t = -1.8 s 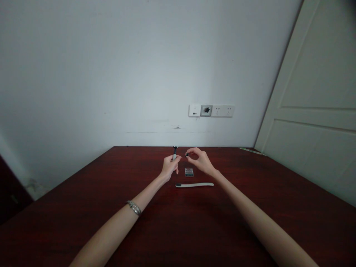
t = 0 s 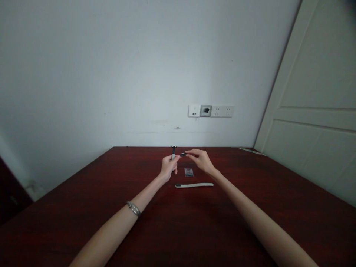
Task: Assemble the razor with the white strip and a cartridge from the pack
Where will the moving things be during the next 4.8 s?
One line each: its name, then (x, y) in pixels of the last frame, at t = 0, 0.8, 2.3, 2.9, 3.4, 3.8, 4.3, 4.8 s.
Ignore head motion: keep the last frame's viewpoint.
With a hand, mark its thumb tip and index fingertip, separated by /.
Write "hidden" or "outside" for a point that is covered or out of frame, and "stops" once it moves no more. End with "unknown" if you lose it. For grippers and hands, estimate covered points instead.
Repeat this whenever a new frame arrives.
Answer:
black and silver razor handle: (173, 157) (177, 159) (172, 156) (173, 155) (175, 160) (181, 166) stops
left hand: (180, 156)/(179, 158) (184, 160)/(183, 162) (181, 156)/(179, 157) (177, 154)/(180, 157) (179, 159)/(178, 159) (185, 169)/(183, 169) stops

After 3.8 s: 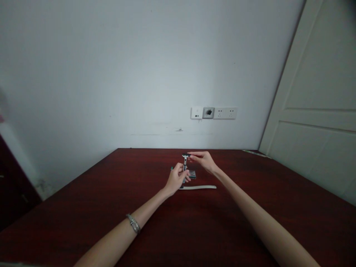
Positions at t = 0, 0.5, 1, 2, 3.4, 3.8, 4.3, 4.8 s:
black and silver razor handle: (185, 168) (185, 168) (185, 168) (185, 168) (184, 168) (184, 168) (179, 158) (182, 159)
dark razor cartridge: (186, 155) (186, 155) (186, 155) (185, 155) (186, 155) (185, 156) (181, 144) (183, 146)
left hand: (189, 170)/(186, 170) (189, 172)/(187, 172) (189, 171)/(187, 171) (189, 171)/(187, 171) (187, 170)/(187, 169) (187, 169)/(186, 168) (181, 154)/(184, 154) (183, 156)/(186, 156)
right hand: (190, 157)/(187, 153) (190, 157)/(186, 154) (190, 157)/(186, 154) (190, 157)/(186, 157) (190, 158)/(186, 156) (191, 158)/(188, 151) (184, 163)/(186, 168) (181, 165)/(185, 172)

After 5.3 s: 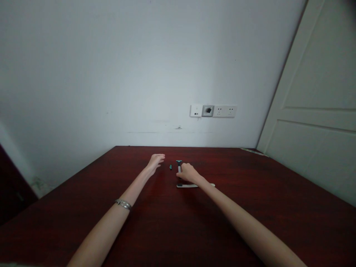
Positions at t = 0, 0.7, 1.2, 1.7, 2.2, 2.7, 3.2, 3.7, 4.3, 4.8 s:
teal razor cartridge: (170, 167) (170, 167) (170, 167) (170, 167) (172, 163) (182, 161) (183, 161) (185, 161) (186, 156) (184, 161)
left hand: (166, 157)/(166, 155) (166, 160)/(167, 157) (166, 166)/(167, 160) (170, 171)/(171, 161) (173, 167)/(174, 158) (183, 165)/(184, 156) (184, 166)/(185, 156) (185, 168)/(186, 155) (183, 160)/(183, 159) (181, 162)/(183, 163)
right hand: (178, 175)/(181, 173) (178, 177)/(180, 173) (177, 174)/(180, 173) (190, 164)/(192, 169) (189, 161)/(189, 165) (186, 162)/(185, 163) (185, 162)/(184, 163) (186, 161)/(185, 162) (187, 158)/(187, 157) (187, 161)/(187, 158)

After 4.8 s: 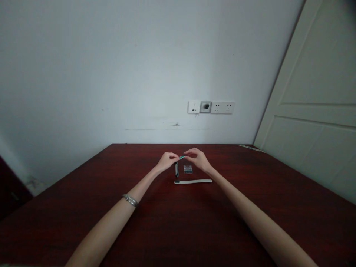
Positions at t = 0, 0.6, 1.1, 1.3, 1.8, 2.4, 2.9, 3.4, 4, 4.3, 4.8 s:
teal razor cartridge: (181, 157) (182, 158) (188, 169) (188, 169) (187, 168) (188, 169) (188, 168) (188, 169) (187, 164) (186, 159) (186, 160)
left hand: (179, 158)/(180, 160) (179, 157)/(180, 159) (169, 153)/(169, 153) (168, 153)/(169, 153) (169, 154)/(169, 154) (183, 172)/(187, 162) (186, 173)/(190, 164) (188, 174)/(189, 163) (189, 172)/(189, 164) (185, 157)/(184, 162) (187, 159)/(186, 163)
right hand: (185, 157)/(184, 154) (186, 160)/(185, 159) (192, 169)/(191, 168) (192, 169)/(191, 168) (191, 167)/(191, 169) (190, 169)/(189, 170) (191, 168)/(191, 170) (190, 169)/(189, 169) (190, 163)/(189, 165) (190, 160)/(188, 161) (189, 160)/(187, 159)

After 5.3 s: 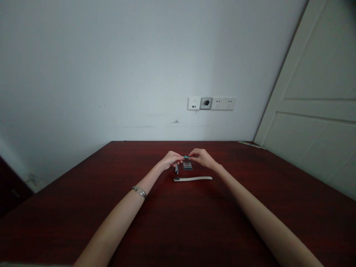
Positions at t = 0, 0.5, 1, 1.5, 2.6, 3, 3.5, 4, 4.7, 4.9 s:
teal razor cartridge: (186, 158) (187, 161) (189, 158) (189, 161) (187, 164) (187, 165) (187, 165) (188, 166) hidden hidden
left hand: (185, 158)/(184, 161) (184, 159)/(184, 161) (186, 170)/(191, 160) (185, 171)/(187, 159) (187, 172)/(187, 159) (187, 172)/(186, 159) (186, 172)/(186, 159) (187, 172)/(186, 160) (165, 145)/(166, 147) (158, 144)/(161, 146)
right hand: (189, 158)/(189, 157) (191, 160)/(190, 162) (192, 154)/(191, 156) (191, 160)/(191, 159) (190, 163)/(189, 164) (190, 163)/(189, 164) (191, 163)/(189, 164) (192, 164)/(190, 165) (182, 164)/(182, 164) (175, 166)/(178, 165)

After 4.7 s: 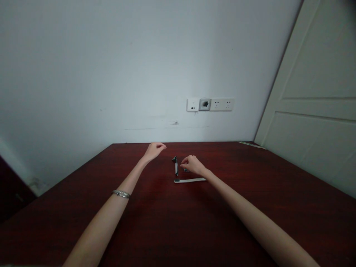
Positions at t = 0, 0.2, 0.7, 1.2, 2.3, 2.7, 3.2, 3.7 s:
black and silver razor handle: (176, 168) (176, 168) (176, 167) (211, 156) (232, 163) stops
dark razor cartridge: (174, 159) (174, 159) (173, 160) (205, 149) (224, 155) stops
long white strip with dark tip: (193, 180) (193, 180) (193, 180) (193, 180) (193, 180) (195, 179) (222, 155) (242, 164)
left hand: (165, 147)/(167, 149) (159, 146)/(161, 148) (156, 148)/(158, 151) (175, 161)/(176, 162) (187, 165)/(187, 161) (188, 163)/(187, 160) (189, 162)/(188, 160) (190, 170)/(190, 160)
right hand: (182, 165)/(182, 166) (176, 167)/(179, 166) (175, 168)/(176, 164) (210, 158)/(210, 159) (208, 172)/(206, 170) (205, 179)/(202, 179) (230, 161)/(229, 162) (244, 166)/(244, 166)

